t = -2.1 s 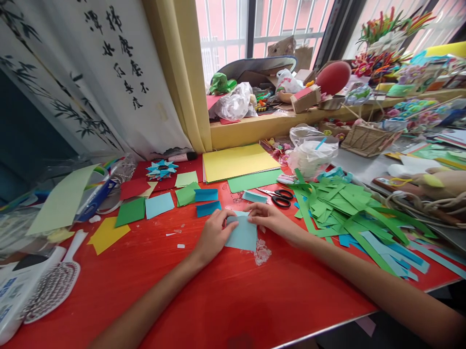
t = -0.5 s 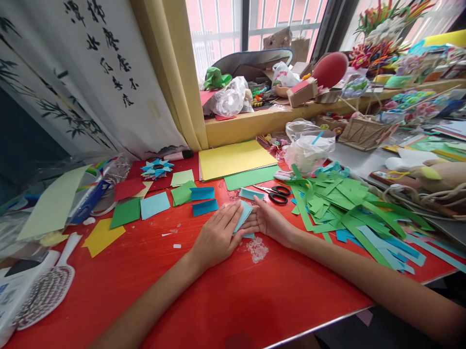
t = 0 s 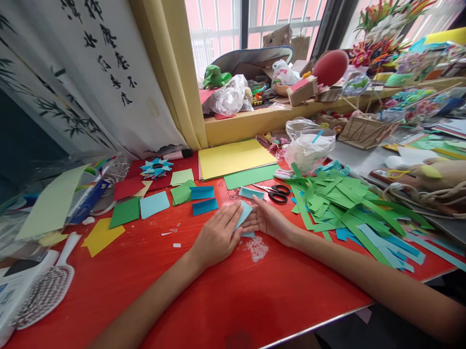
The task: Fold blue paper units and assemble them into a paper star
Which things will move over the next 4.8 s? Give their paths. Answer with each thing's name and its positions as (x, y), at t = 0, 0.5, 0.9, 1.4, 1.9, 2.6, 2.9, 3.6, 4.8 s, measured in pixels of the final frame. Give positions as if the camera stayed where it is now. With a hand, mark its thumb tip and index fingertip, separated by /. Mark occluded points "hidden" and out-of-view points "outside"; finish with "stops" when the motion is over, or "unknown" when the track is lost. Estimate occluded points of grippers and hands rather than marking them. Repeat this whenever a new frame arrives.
light blue paper square: (244, 213) (244, 214) (244, 214) (240, 222) (239, 231) (237, 217) (238, 213) (237, 220) (239, 235)
left hand: (241, 229)/(246, 207) (240, 229)/(247, 208) (240, 230)/(247, 209) (237, 225)/(244, 212) (235, 219)/(237, 215) (230, 213)/(227, 205) (231, 215)/(232, 218) (236, 219)/(235, 224) (233, 216)/(231, 223)
right hand: (253, 196)/(243, 216) (252, 197)/(241, 215) (249, 203)/(241, 216) (245, 213)/(243, 221) (240, 220)/(238, 229) (240, 221)/(237, 220) (245, 210)/(245, 213) (242, 219)/(242, 222) (238, 218)/(242, 223)

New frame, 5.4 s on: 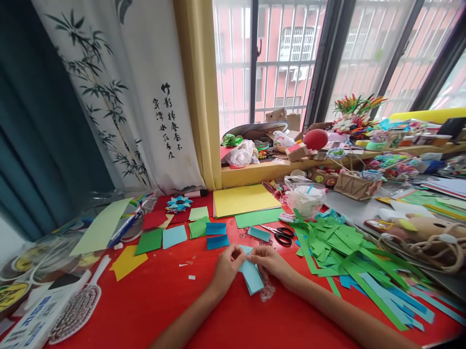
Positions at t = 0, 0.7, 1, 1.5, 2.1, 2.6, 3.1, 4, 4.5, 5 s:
light blue paper square: (252, 274) (241, 261) (217, 244) (232, 257) (218, 251) stops
light blue paper square: (245, 251) (245, 251) (245, 251) (245, 251) (245, 251) (248, 259) (249, 264) (249, 263) (243, 252) (245, 248)
left hand: (245, 252)/(244, 258) (232, 241)/(232, 249) (207, 233)/(207, 238) (237, 257)/(236, 246) (247, 273)/(244, 260) (246, 270)/(244, 259) (249, 278)/(245, 262) (250, 279)/(248, 260) (234, 247)/(233, 246) (236, 257)/(244, 245)
right hand: (247, 254)/(253, 263) (247, 264)/(250, 272) (258, 250)/(256, 256) (263, 238)/(262, 243) (261, 244)/(257, 240) (265, 241)/(261, 239) (262, 244)/(257, 244) (254, 257)/(258, 269) (256, 250)/(252, 253) (258, 245)/(255, 246)

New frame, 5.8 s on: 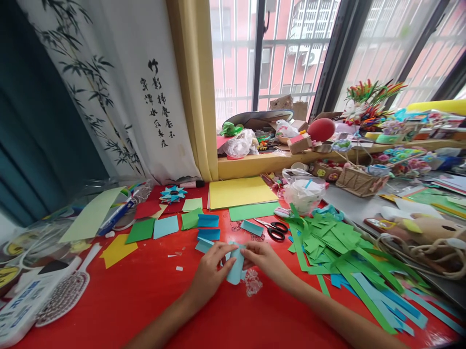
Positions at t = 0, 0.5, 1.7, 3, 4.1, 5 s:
light blue paper square: (235, 266) (235, 265) (234, 266) (238, 276) (234, 280) (237, 240)
left hand: (234, 260)/(240, 248) (231, 253)/(232, 244) (230, 252)/(229, 250) (239, 263)/(236, 269) (238, 263)/(237, 268) (235, 270)/(242, 257)
right hand: (240, 249)/(238, 256) (238, 253)/(238, 261) (236, 258)/(245, 271) (237, 252)/(239, 258) (235, 256)/(240, 260) (255, 227)/(252, 212)

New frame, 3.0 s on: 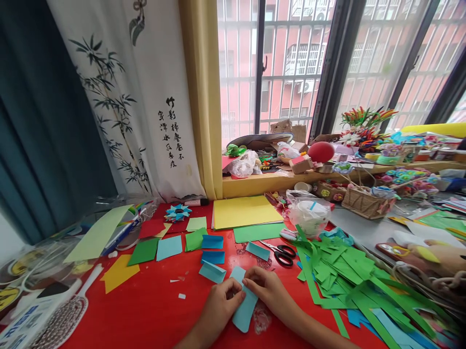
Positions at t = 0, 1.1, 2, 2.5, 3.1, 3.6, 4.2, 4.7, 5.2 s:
light blue paper square: (245, 307) (242, 312) (244, 265) (242, 273) (237, 261) stops
light blue paper square: (237, 274) (237, 274) (237, 274) (237, 274) (250, 280) (252, 293) (242, 284) (238, 273) (247, 267)
left hand: (246, 292)/(243, 299) (245, 291)/(244, 297) (243, 300)/(250, 285) (249, 323)/(250, 290) (249, 313)/(251, 292) (248, 305)/(249, 291) (239, 286)/(239, 270) (223, 271)/(227, 272) (236, 292)/(248, 282)
right hand: (244, 278)/(247, 286) (242, 284)/(247, 289) (262, 251)/(258, 234) (257, 275)/(252, 257) (255, 267)/(257, 260) (250, 273)/(257, 289) (244, 285)/(243, 295) (248, 272)/(237, 269) (248, 276)/(241, 276)

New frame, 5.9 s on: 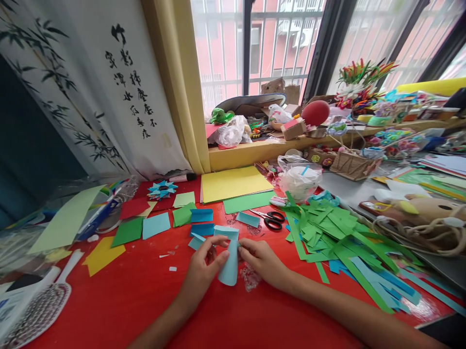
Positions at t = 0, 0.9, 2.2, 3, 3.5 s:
light blue paper square: (229, 262) (230, 266) (232, 267) (238, 277) (237, 271)
left hand: (227, 251)/(228, 241) (227, 252)/(229, 240) (225, 248)/(223, 257) (233, 257)/(228, 269) (236, 259)/(232, 268)
right hand: (237, 249)/(234, 258) (232, 257)/(235, 266) (231, 257)/(238, 265) (235, 254)/(239, 264) (240, 247)/(241, 256)

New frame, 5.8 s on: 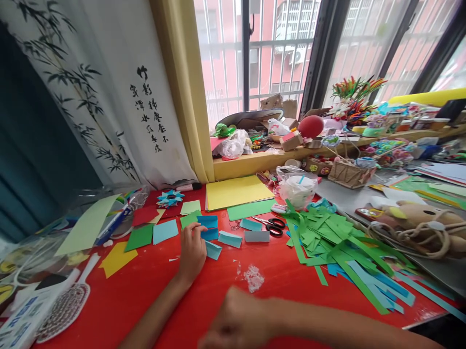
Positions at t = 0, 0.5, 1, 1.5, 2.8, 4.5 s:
left hand: (200, 237)/(209, 232) (202, 234)/(206, 231) (214, 210)/(214, 215) (216, 216)/(213, 221) (251, 247)/(247, 247) (163, 235)/(174, 228)
right hand: (213, 320)/(226, 340) (225, 296)/(238, 294) (225, 295)/(237, 293) (226, 295)/(238, 293) (226, 297)/(234, 293) (226, 296)/(240, 295)

